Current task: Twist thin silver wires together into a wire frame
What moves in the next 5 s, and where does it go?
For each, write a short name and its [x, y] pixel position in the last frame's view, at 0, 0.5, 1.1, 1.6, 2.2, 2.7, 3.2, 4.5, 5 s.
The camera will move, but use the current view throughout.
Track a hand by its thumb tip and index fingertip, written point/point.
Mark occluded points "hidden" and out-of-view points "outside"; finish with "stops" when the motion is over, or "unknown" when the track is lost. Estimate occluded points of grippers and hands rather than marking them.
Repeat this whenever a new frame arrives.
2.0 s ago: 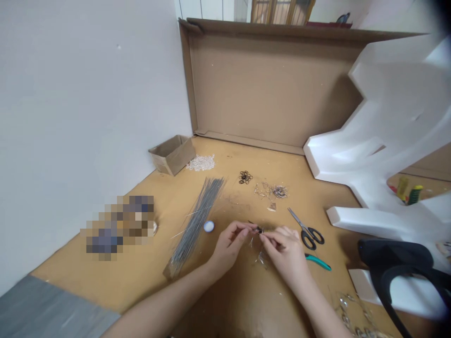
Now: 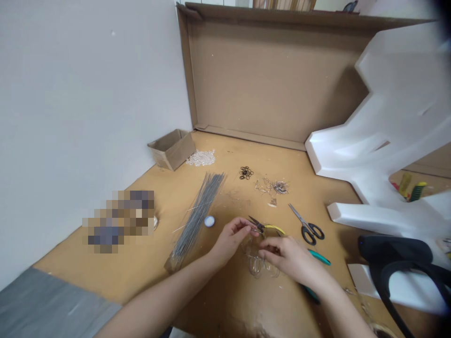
looped thin silver wire frame: [259, 259] [262, 261] [268, 270] [264, 267] [262, 267] [267, 263] [269, 261] [269, 255] [267, 260]
left hand: [253, 226]/[254, 227] [253, 226]/[254, 229] [262, 243]/[261, 238] [263, 255]/[266, 244] [266, 254]/[264, 242] [261, 256]/[269, 233] [259, 242]/[263, 245] [255, 237]/[254, 245] [265, 256]/[253, 269]
right hand: [263, 251]/[261, 254] [266, 253]/[264, 256] [272, 254]/[263, 247] [268, 248]/[265, 248] [268, 257]/[260, 227] [274, 242]/[269, 243] [272, 241]/[269, 239] [276, 239]/[275, 241] [275, 243]/[272, 245]

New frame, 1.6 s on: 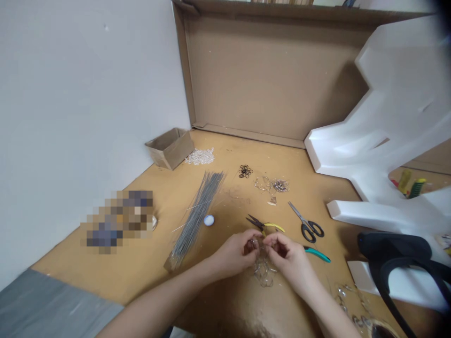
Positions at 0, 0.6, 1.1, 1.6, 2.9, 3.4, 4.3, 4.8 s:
looped thin silver wire frame: [264, 266] [262, 266] [267, 262] [268, 259] [268, 253] [266, 258] [266, 263] [269, 269]
left hand: [262, 254]/[265, 242] [265, 252]/[264, 241] [261, 255]/[268, 231] [259, 241]/[262, 243] [255, 236]/[253, 244] [265, 255]/[253, 267] [270, 268]/[266, 276] [258, 248]/[259, 252]
right hand: [268, 246]/[265, 246] [267, 255]/[259, 226] [273, 240]/[269, 242] [271, 239]/[269, 237] [275, 237]/[274, 240] [274, 241]/[272, 243] [272, 240]/[270, 243] [276, 248]/[273, 252]

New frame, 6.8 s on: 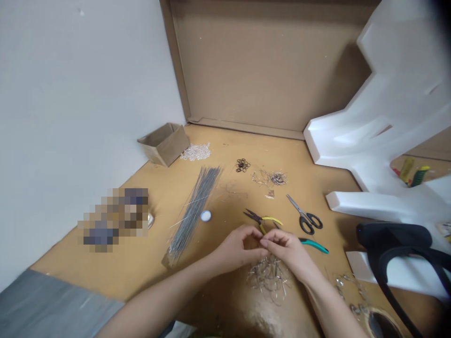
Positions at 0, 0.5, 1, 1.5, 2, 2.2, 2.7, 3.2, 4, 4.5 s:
looped thin silver wire frame: [267, 275] [262, 273] [258, 285] [252, 278] [245, 266] [239, 263] [247, 265] [244, 270] [239, 268] [238, 256]
black-handled scissors: [304, 217] [304, 217] [304, 217] [304, 217] [304, 217] [304, 217] [304, 217] [304, 217] [302, 217] [289, 233]
small black ring connector: hidden hidden hidden hidden [244, 170] [248, 184] [257, 232] [258, 232] [260, 225] [252, 214]
left hand: [266, 252]/[263, 242] [260, 245]/[260, 253] [257, 254]/[254, 261] [252, 251]/[248, 258] [246, 244]/[249, 248] [242, 238]/[246, 239] [256, 235]/[252, 237] [253, 235]/[251, 234] [255, 236]/[262, 220] [250, 227]/[255, 211]
right hand: [261, 241]/[264, 245] [261, 248]/[262, 242] [261, 261]/[264, 257] [257, 178]/[256, 181] [242, 171]/[244, 170] [248, 184]/[248, 188] [256, 233]/[256, 234] [259, 232]/[260, 232] [310, 225]/[306, 216] [291, 243]/[282, 228]

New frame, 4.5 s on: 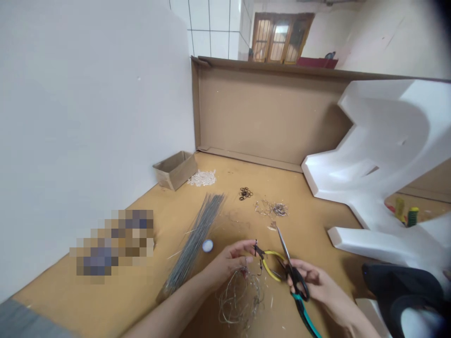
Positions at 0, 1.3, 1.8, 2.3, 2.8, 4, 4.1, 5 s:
looped thin silver wire frame: [241, 295] [253, 312] [252, 316] [253, 324] [252, 317] [255, 315] stops
black-handled scissors: [292, 269] [279, 290] [279, 291] [282, 295] [294, 263] [293, 257] stops
small black ring connector: [256, 247] hidden hidden hidden [264, 280] [273, 266] [270, 266] [267, 274]
left hand: [253, 261]/[258, 244] [259, 273]/[262, 266] [260, 278]/[263, 271] [263, 287]/[269, 261] [261, 282]/[260, 274] [264, 286]/[257, 276] [263, 288]/[258, 281] [256, 283]/[259, 288]
right hand: [295, 282]/[285, 264] [279, 308]/[275, 296] [280, 308]/[274, 299] [281, 310]/[274, 296] [300, 275]/[303, 270] [268, 268]/[270, 273] [266, 269]/[269, 274] [265, 278]/[267, 279]

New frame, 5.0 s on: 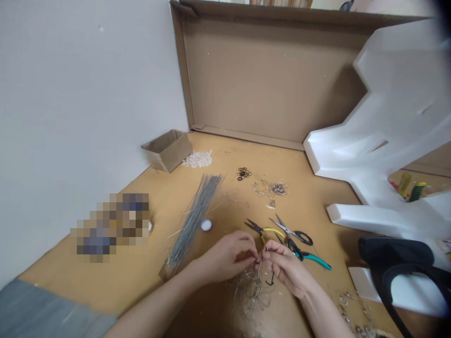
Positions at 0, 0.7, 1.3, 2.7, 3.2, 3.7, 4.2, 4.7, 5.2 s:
small black ring connector: [266, 251] [264, 251] [263, 248] [261, 251] [259, 251] [261, 251] [261, 250] [259, 249] [256, 246]
left hand: [255, 259]/[258, 263] [251, 258]/[253, 263] [251, 249]/[254, 255] [258, 257]/[257, 259] [265, 259]/[257, 252] [263, 260]/[256, 257] [263, 253]/[259, 255] [262, 249]/[256, 253] [257, 246]/[254, 251]
right hand: [264, 254]/[266, 255] [261, 254]/[263, 257] [260, 252]/[261, 255] [260, 253]/[265, 256] [260, 254]/[265, 256] [262, 251]/[267, 255] [263, 252]/[264, 256] [265, 248]/[268, 252] [271, 245]/[272, 248]

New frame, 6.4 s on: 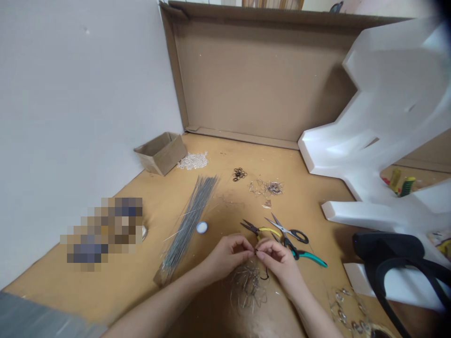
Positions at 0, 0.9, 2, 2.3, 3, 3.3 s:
right hand: [257, 253]/[258, 255] [251, 259]/[254, 264] [256, 250]/[255, 254] [256, 254]/[259, 256] stops

